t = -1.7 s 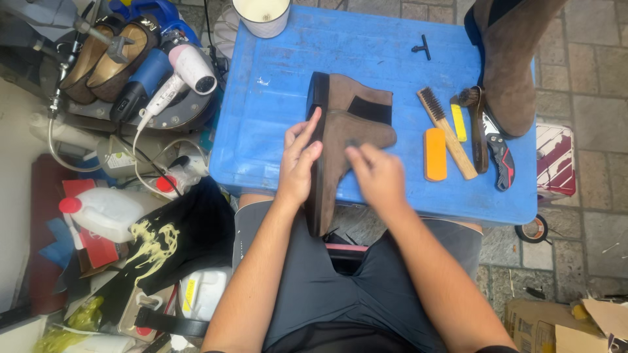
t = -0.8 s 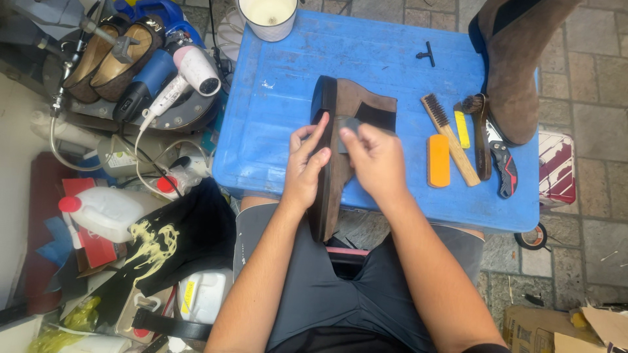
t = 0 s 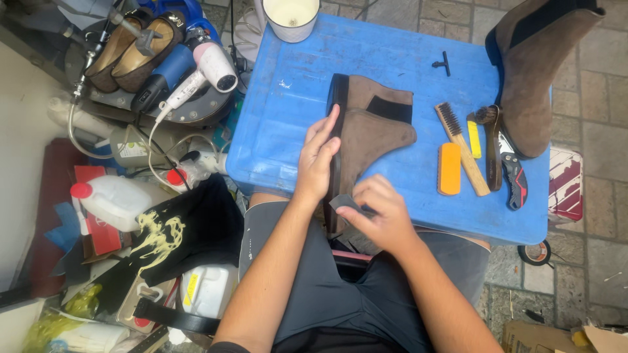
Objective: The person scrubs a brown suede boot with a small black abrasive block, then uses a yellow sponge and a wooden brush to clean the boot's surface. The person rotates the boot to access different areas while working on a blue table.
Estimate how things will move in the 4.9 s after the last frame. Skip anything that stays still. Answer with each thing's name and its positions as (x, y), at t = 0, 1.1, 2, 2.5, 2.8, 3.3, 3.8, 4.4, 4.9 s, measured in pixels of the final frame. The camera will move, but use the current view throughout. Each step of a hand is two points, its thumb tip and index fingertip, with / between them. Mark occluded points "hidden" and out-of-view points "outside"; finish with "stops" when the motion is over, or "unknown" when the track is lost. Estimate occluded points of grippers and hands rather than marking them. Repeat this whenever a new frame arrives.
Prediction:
brown suede Chelsea boot: (361, 135) (358, 127) (357, 132) (355, 132) (351, 130) (344, 129) stops
small black abrasive block: (344, 203) (371, 171) (363, 159) (360, 165) (356, 194) (368, 166) (352, 163) (349, 173) (355, 167)
left hand: (335, 141)/(335, 110) (336, 138)/(332, 111) (335, 141)/(332, 117) (335, 142)/(330, 117) (323, 141)/(322, 117) (304, 140)/(307, 111) (297, 142)/(306, 111) (299, 140)/(309, 112) (302, 143)/(310, 116)
right hand: (343, 215)/(361, 210) (365, 179)/(370, 176) (358, 161)/(364, 161) (354, 163)/(362, 163) (350, 191)/(357, 191) (364, 166)/(368, 167) (350, 167)/(358, 165) stops

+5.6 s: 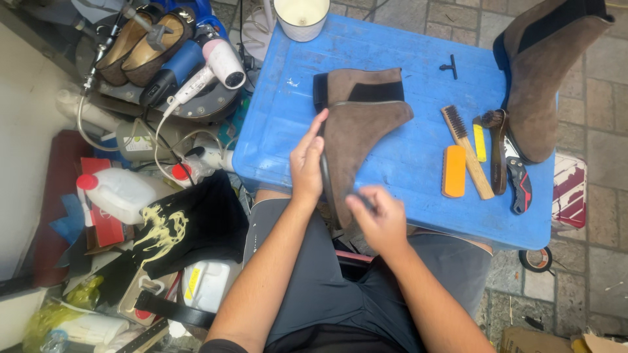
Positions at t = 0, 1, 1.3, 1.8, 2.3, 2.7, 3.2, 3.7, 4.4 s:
small black abrasive block: (361, 200) (355, 210) (370, 203) (358, 200) (359, 207) (360, 217) (363, 215) (372, 200) (366, 211)
left hand: (320, 140)/(322, 113) (330, 139)/(330, 115) (329, 138)/(330, 114) (329, 140)/(332, 115) (331, 139)/(332, 113) (333, 139)/(334, 114) (340, 139)/(338, 114) (332, 138)/(331, 112) (315, 141)/(321, 113)
right hand: (350, 197)/(357, 192) (348, 206)/(358, 208) (366, 202)/(368, 205) (353, 201)/(360, 186) (350, 205)/(357, 198) (352, 212)/(358, 202) (355, 212)/(358, 207) (368, 202)/(375, 196) (358, 211)/(360, 208)

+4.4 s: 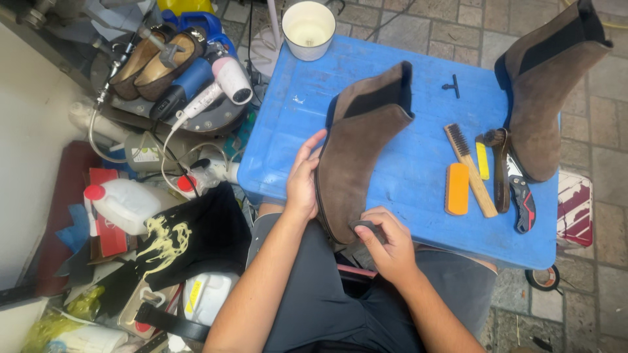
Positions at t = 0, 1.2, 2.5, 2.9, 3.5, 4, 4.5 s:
brown suede Chelsea boot: (355, 147) (373, 144) (357, 167) (369, 164) (362, 157) stops
small black abrasive block: (367, 227) (382, 223) (421, 242) (440, 218) (388, 175) (384, 181) (393, 195)
left hand: (317, 158)/(324, 130) (353, 160)/(351, 134) (330, 117)/(325, 95) (340, 124)/(322, 121) (332, 116)/(322, 113) stops
right hand: (359, 227)/(360, 224) (369, 227)/(375, 222) (408, 241)/(412, 234) (434, 216)/(436, 211) (381, 175)/(390, 173) (377, 188)/(386, 182) (389, 200)/(393, 193)

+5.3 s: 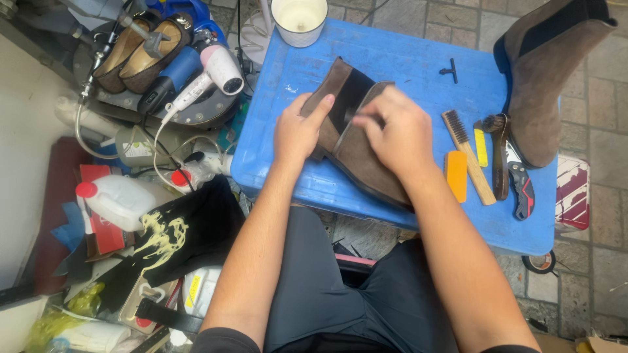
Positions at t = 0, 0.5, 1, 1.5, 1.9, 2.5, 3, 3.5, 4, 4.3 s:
brown suede Chelsea boot: (355, 139) (353, 143) (352, 136) (361, 137) (365, 142) (362, 139) (361, 145) (356, 149) (347, 158) (348, 154)
small black abrasive block: (359, 118) (360, 128) (359, 133) (376, 163) (386, 171) (390, 162) (394, 169) (394, 111) (377, 160) (372, 165)
left hand: (331, 98)/(321, 99) (332, 98)/(321, 100) (332, 96)/(322, 102) (331, 96)/(322, 100) (335, 99)/(322, 98) (330, 99)/(318, 99) (327, 104)/(320, 101) (319, 110)/(303, 104) (308, 145)/(288, 142) (309, 141)/(291, 136)
right hand: (356, 120)/(367, 114) (355, 134)/(366, 127) (357, 135)/(368, 128) (370, 174)/(377, 164) (376, 179)/(388, 170) (383, 174)/(395, 167) (389, 177)/(400, 171) (386, 112)/(397, 112) (372, 167)/(372, 151) (364, 175)/(370, 148)

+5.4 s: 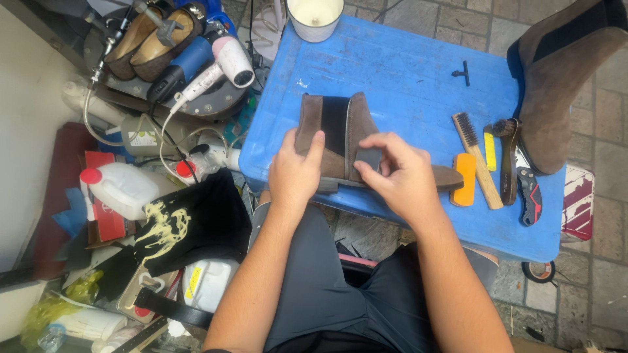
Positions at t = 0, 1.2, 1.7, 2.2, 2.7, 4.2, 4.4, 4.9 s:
small black abrasive block: (368, 159) (369, 170) (369, 166) (369, 168) (372, 170) (373, 172) (371, 168) (372, 173)
left hand: (321, 134)/(296, 128) (325, 135)/(304, 126) stops
right hand: (361, 167)/(367, 146) (357, 177)/(356, 168) (356, 170)/(358, 160) (359, 172)/(358, 163) (358, 181)/(358, 173) (358, 180)/(360, 171) (358, 174)/(362, 165) (356, 184)/(358, 176)

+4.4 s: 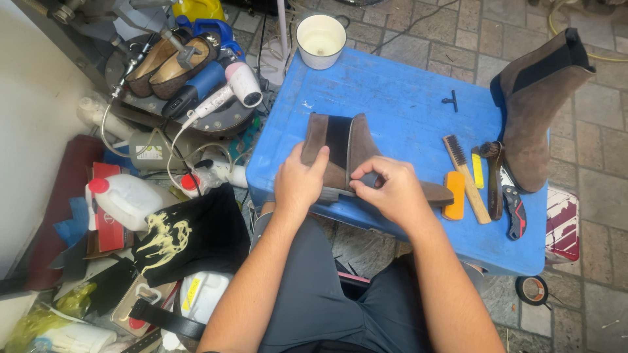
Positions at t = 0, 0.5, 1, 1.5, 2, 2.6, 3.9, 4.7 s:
brown suede Chelsea boot: (354, 160) (356, 160) (355, 161) (356, 165) (356, 177) (359, 179) (366, 188) (369, 194)
small black abrasive block: (368, 179) (369, 184) (368, 180) (382, 161) (371, 175) (375, 170) (430, 204) (445, 204)
left hand: (327, 149)/(308, 143) (327, 149)/(308, 140) (327, 151)/(302, 141) (328, 151)/(307, 139) (332, 157)/(312, 141) (331, 160)/(312, 140) (331, 202)/(327, 157) (326, 184)/(337, 123)
right hand: (356, 184)/(360, 176) (355, 193)/(356, 186) (357, 182)/(361, 175) (373, 173)/(390, 144) (372, 179)/(378, 171) (373, 176)/(387, 170) (425, 205)/(422, 193) (439, 205)/(443, 203)

